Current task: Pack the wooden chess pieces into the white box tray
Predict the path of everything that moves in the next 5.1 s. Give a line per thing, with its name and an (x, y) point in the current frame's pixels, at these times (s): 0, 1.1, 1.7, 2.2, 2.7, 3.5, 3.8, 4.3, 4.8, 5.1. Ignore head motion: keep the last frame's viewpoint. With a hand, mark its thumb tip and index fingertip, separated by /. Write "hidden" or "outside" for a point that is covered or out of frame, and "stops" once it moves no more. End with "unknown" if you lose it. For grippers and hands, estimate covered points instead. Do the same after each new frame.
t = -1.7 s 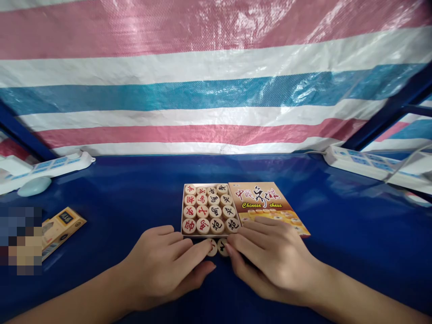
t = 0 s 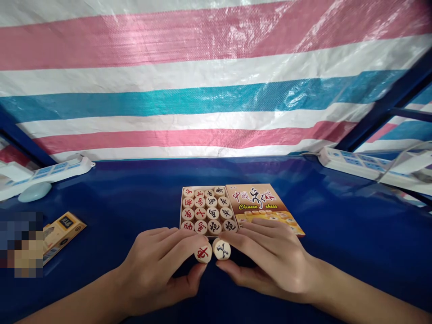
wooden piece with red 車: (203, 252) (204, 250) (205, 252) (201, 243) stops
wooden piece with black 士: (222, 249) (222, 253) (222, 248) (219, 243) (218, 241) (218, 243) (219, 243) stops
left hand: (200, 258)/(209, 248) (205, 265)/(207, 246) (207, 267)/(205, 245) (207, 256)/(202, 236) stops
right hand: (226, 263)/(220, 239) (225, 266)/(220, 246) (233, 260)/(214, 237) (226, 254)/(218, 235) (226, 252)/(214, 232) (226, 255)/(218, 235) stops

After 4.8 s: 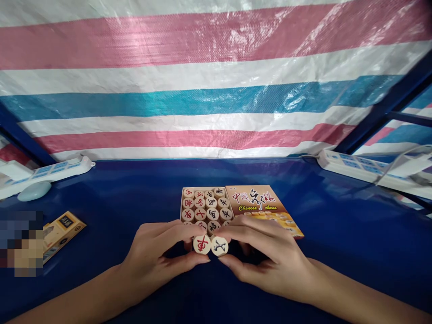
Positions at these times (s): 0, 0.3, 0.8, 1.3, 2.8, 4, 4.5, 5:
Chinese chess box lid: (262, 210) (262, 210) (262, 210) (262, 210) (262, 210) hidden (208, 215) (205, 213)
wooden piece with red 車: (201, 244) (204, 242) (205, 234) (201, 184) (199, 193) (202, 191) hidden hidden
wooden piece with black 士: (219, 245) (221, 243) (222, 235) (213, 184) (210, 193) (212, 191) hidden hidden
left hand: (205, 257)/(205, 236) (205, 256)/(204, 236) (204, 241)/(204, 224) (196, 190)/(202, 181) (193, 195)/(201, 194) unknown
right hand: (227, 253)/(217, 238) (227, 253)/(218, 237) (229, 244)/(220, 226) (214, 192)/(210, 183) (220, 193)/(217, 194) unknown

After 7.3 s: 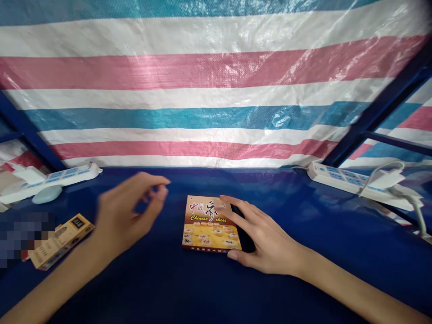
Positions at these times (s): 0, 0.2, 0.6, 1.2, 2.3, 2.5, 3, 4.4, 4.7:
Chinese chess box lid: (211, 224) (210, 224) (211, 224) (211, 225) (259, 223) (269, 223) (264, 226) (258, 220) (258, 220)
left hand: (171, 202)/(173, 183) (190, 245)/(194, 198) (187, 265)/(193, 201) (184, 263)/(189, 198) (189, 262)/(187, 191) (193, 259)/(191, 194) (192, 256)/(191, 194) (192, 247)/(189, 236) (191, 242)/(188, 236)
right hand: (232, 255)/(219, 212) (232, 257)/(217, 211) (233, 261)/(218, 207) (238, 264)/(227, 198) unknown

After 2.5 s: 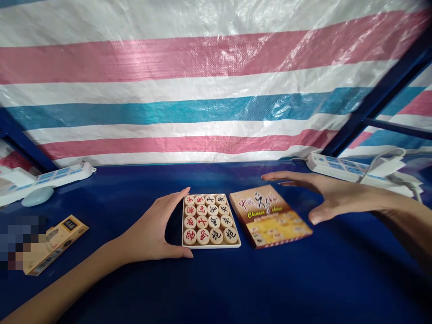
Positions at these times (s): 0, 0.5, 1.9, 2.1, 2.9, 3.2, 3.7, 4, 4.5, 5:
Chinese chess box lid: (269, 216) (264, 220) (258, 214) stops
wooden piece with red 帥: (190, 237) (190, 237) (190, 236) (190, 236) (209, 275) (209, 262) (207, 256) stops
wooden piece with black 炮: (230, 235) (230, 235) (229, 234) (229, 234) (223, 273) (222, 259) (221, 255) stops
left hand: (192, 257)/(188, 190) (192, 253)/(188, 190) (191, 244)/(187, 233) (190, 239)/(187, 233) (206, 280)/(210, 262) (200, 271)/(212, 262) (196, 245)/(208, 238) (199, 243)/(209, 238) (201, 239)/(207, 233) (201, 240)/(209, 233)
right hand: (298, 195)/(278, 169) (249, 227)/(236, 190) (234, 238)/(234, 229) (233, 240)/(236, 232) (229, 285)/(226, 270) (231, 273)/(246, 280) (231, 249)/(224, 244) (224, 244)/(221, 238) (222, 243)/(220, 233) (222, 242)/(219, 233)

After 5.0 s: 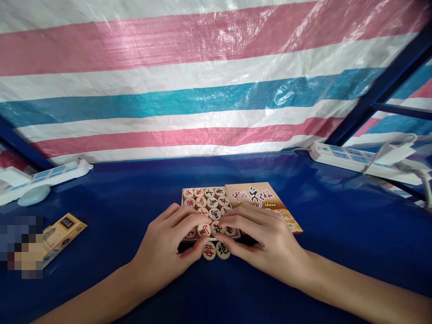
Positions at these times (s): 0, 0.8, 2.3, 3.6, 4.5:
wooden piece with red 馬: (204, 230) (203, 229) (196, 254) (190, 251) (190, 251)
wooden piece with black 炮: (217, 229) (216, 229) (238, 256) (233, 248) (233, 248)
wooden piece with red 車: hidden hidden hidden (190, 216) (207, 279)
wooden piece with black 卒: hidden hidden hidden (228, 215) (230, 288)
left hand: (202, 234)/(210, 227) (199, 229)/(209, 224) (192, 266)/(199, 259) (183, 217)/(180, 211) (212, 295)/(207, 269)
right hand: (223, 236)/(220, 227) (224, 239)/(221, 232) (247, 272)/(238, 261) (236, 221)/(230, 206) (237, 305)/(227, 276)

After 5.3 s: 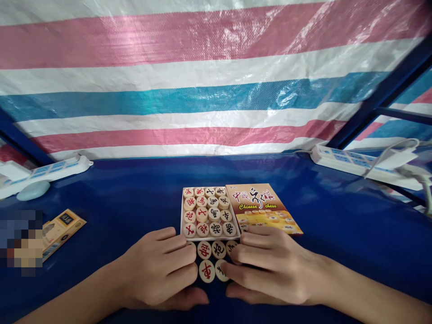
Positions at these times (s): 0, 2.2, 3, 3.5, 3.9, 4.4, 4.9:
wooden piece with red 士: (202, 214) (202, 214) (201, 216) (203, 226) (183, 232) (172, 252) (177, 248)
wooden piece with black 馬: (214, 214) (214, 214) (214, 216) (214, 218) (232, 221) (252, 252) (249, 250)
left hand: (205, 292)/(189, 276) (186, 226)/(199, 216) (191, 222)/(202, 216) (203, 229)/(208, 222) (176, 237)/(178, 233) (166, 256)/(173, 258) (166, 256)/(178, 253)
right hand: (235, 286)/(226, 269) (242, 225)/(229, 215) (221, 223)/(213, 218) (217, 225)/(211, 219) (241, 234)/(234, 220) (269, 268)/(258, 256) (273, 269)/(254, 259)

